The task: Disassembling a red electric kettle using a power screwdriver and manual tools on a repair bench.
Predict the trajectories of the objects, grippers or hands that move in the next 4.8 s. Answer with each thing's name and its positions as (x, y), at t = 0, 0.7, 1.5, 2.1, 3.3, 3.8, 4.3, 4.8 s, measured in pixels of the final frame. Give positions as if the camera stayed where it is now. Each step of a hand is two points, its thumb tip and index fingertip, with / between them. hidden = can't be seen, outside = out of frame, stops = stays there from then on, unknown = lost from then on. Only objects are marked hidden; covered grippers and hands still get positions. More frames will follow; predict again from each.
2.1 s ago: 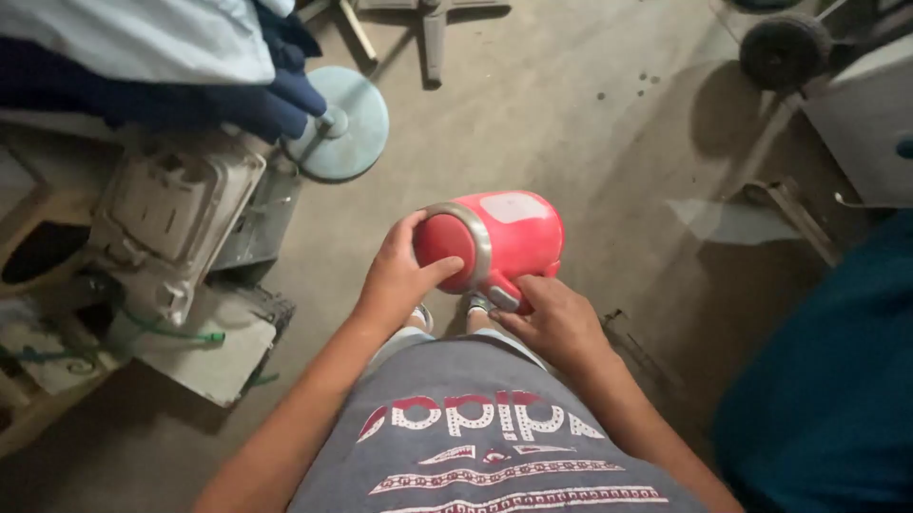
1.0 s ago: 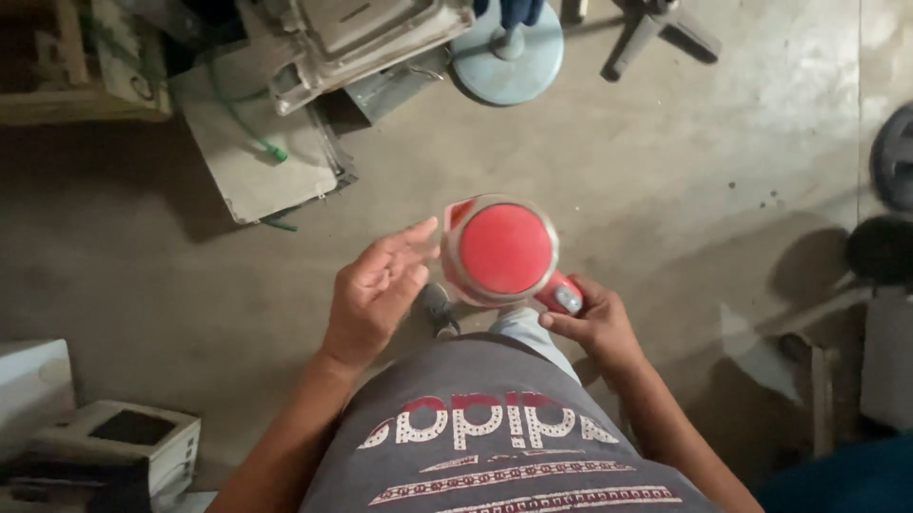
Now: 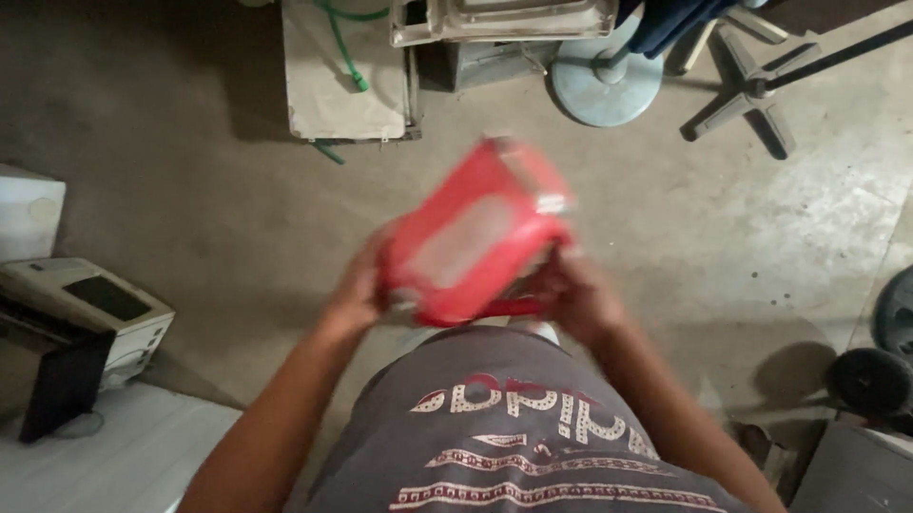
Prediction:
red electric kettle: (478, 238) (529, 215) (487, 244) (632, 252) outside outside outside outside
left hand: (415, 216)/(432, 211) (458, 185)/(466, 175) (402, 174)/(421, 164) (611, 168)/(601, 170) outside outside outside outside
right hand: (565, 249)/(557, 279) (609, 285)/(582, 268) (546, 319)/(550, 292) (642, 341)/(656, 316) outside outside outside outside

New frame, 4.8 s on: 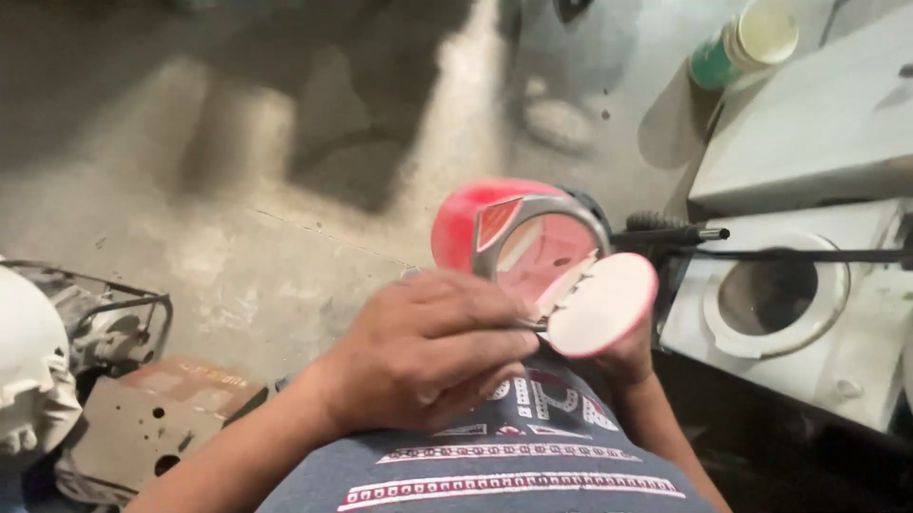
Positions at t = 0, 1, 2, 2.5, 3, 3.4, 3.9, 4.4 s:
red electric kettle: (531, 254) outside outside outside outside outside outside outside
left hand: (518, 366)/(532, 347) outside outside outside outside outside outside outside
right hand: (547, 342)/(578, 329) outside outside outside outside outside outside outside

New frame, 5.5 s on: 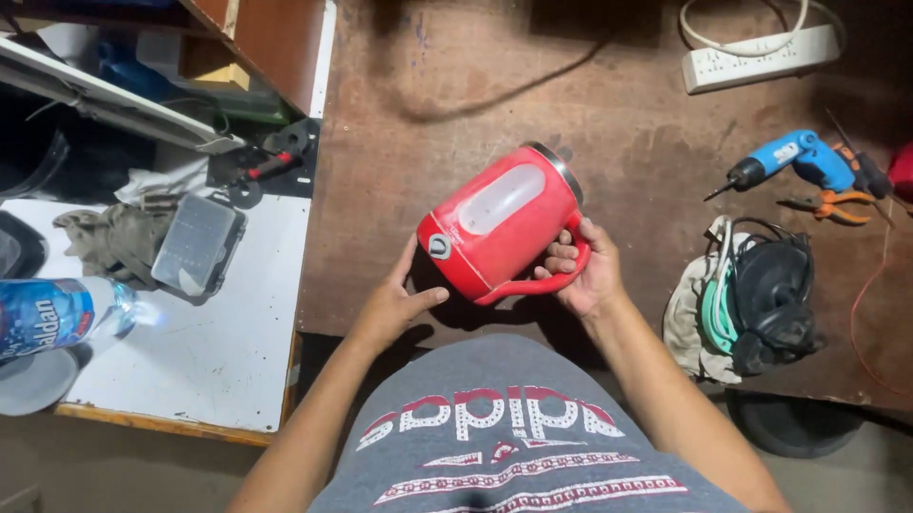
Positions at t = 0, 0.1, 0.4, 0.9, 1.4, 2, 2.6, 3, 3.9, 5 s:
red electric kettle: (499, 224) (503, 214) (488, 207) (534, 197) (502, 201) (505, 203) (505, 207) (509, 208) (489, 234) (498, 210)
left hand: (460, 296)/(422, 231) (471, 275)/(424, 203) (517, 257)/(481, 155) (549, 237)/(528, 136) (493, 254)/(500, 139) (494, 253)/(506, 142) (498, 255)/(514, 142) (501, 262)/(519, 149) (495, 252)/(466, 177) (468, 206)/(444, 177)
right hand: (585, 221)/(566, 237) (587, 218)/(568, 234) (528, 225)/(518, 254) (576, 220)/(568, 218) (559, 217)/(558, 206) (559, 225)/(559, 212) (561, 220)/(557, 232) (568, 229)/(564, 222) (523, 263)/(523, 266) (798, 170)/(812, 143)

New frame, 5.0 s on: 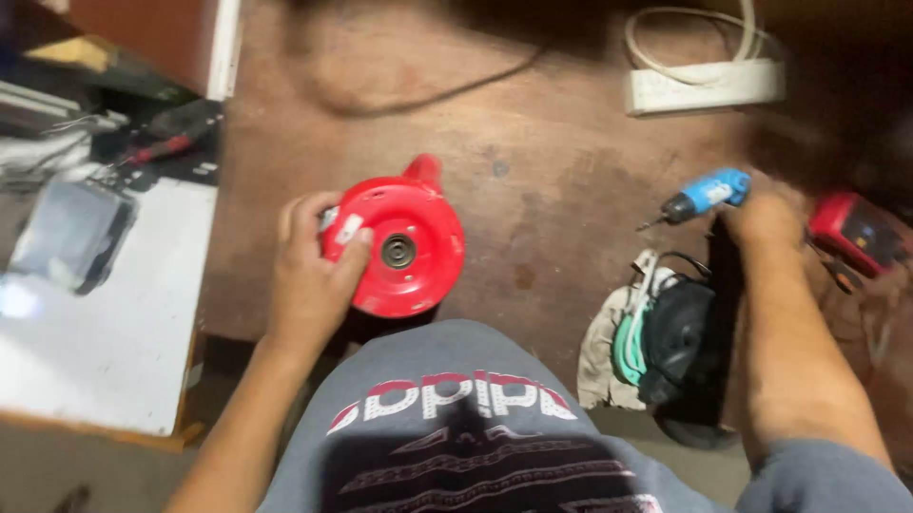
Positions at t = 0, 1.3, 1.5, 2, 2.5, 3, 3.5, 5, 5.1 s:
red electric kettle: (397, 242) (393, 262) (392, 261) (393, 254) (395, 254) (387, 253) (384, 253) (364, 234) (364, 234)
blue cordless screwdriver: (713, 194) (560, 351) (567, 350) (565, 316) (568, 320) (558, 322) (543, 329) (525, 373) (524, 372)
left hand: (362, 236)/(338, 202) (404, 268)/(402, 211) (406, 265)/(405, 210) (409, 267)/(403, 206) (415, 266)/(411, 205) (396, 267)/(428, 251) (406, 253)/(407, 264) (380, 207)/(386, 214) (378, 208)/(388, 213)
right hand: (723, 210)/(740, 183) (562, 418)/(610, 354) (565, 420)/(616, 355) (566, 385)/(619, 300) (565, 392)/(622, 303) (554, 393)/(615, 310) (543, 398)/(596, 311) (518, 436)/(573, 360) (517, 437)/(575, 356)

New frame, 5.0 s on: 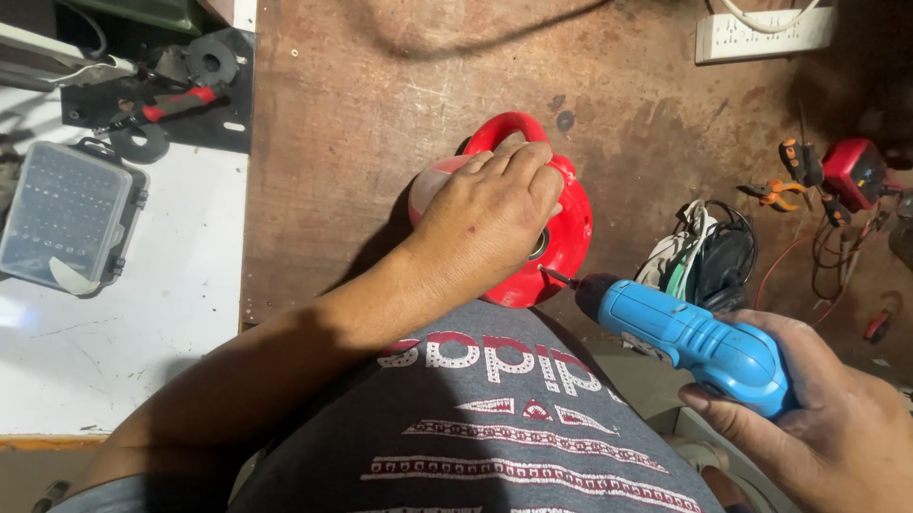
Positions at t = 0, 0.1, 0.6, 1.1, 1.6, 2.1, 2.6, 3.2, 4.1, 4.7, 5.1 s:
red electric kettle: (511, 214) (511, 214) (508, 212) (505, 215) (497, 205) (497, 196) (499, 197) (514, 201) (486, 198) (497, 194) (492, 202)
blue cordless screwdriver: (688, 342) (688, 342) (677, 335) (671, 348) (675, 338) (678, 331) (696, 333) (687, 325) (642, 324) (637, 327) (627, 328)
left hand: (529, 183)/(539, 191) (527, 184)/(541, 191) (528, 183)/(533, 193) (545, 196)/(544, 189) (552, 221)/(579, 218) (527, 257)/(523, 271) (525, 247)/(533, 266) (555, 146)/(513, 187) (565, 160)/(509, 195) (539, 218)/(510, 225) (492, 267)/(488, 244)
right hand: (693, 401)/(733, 327) (694, 403)/(736, 323) (681, 392)/(734, 315) (687, 411)/(723, 321) (682, 396)/(725, 323) (681, 394)/(727, 317) (697, 399)/(740, 313) (688, 393)/(728, 305) (659, 382)/(700, 299) (659, 389)/(700, 304) (661, 400)/(688, 308)

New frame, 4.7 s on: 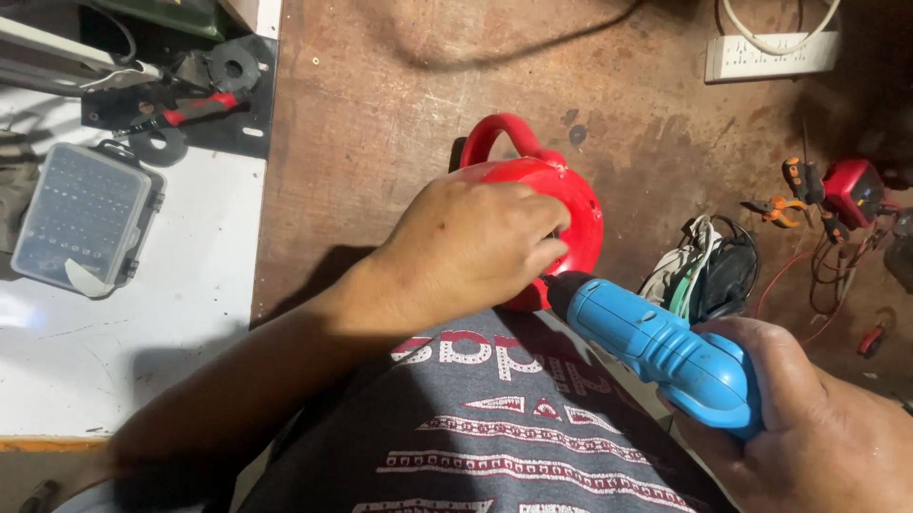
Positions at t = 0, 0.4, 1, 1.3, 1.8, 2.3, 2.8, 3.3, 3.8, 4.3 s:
red electric kettle: (525, 214) (515, 218) (518, 230) (514, 242) (530, 257) (562, 220) (552, 223) (558, 209) (568, 215) (581, 208)
blue cordless screwdriver: (656, 345) (647, 346) (671, 345) (721, 304) (653, 177) (662, 171) stops
left hand: (567, 239)/(536, 243) (514, 282)/(510, 259) (517, 288)/(510, 295) (503, 288)/(494, 283) (505, 302)/(499, 306) (629, 344)/(615, 334) (394, 121)/(389, 116) (454, 179)/(438, 152) (514, 218)/(485, 164) (564, 199)/(514, 131)
right hand: (676, 406)/(718, 324) (678, 417)/(706, 328) (703, 400)/(713, 315) (738, 360)/(750, 289) (661, 188)/(664, 188) (625, 151)/(601, 138) (642, 182)/(613, 179) (660, 188)/(637, 175) (615, 252)/(633, 206) (616, 229)/(625, 208)

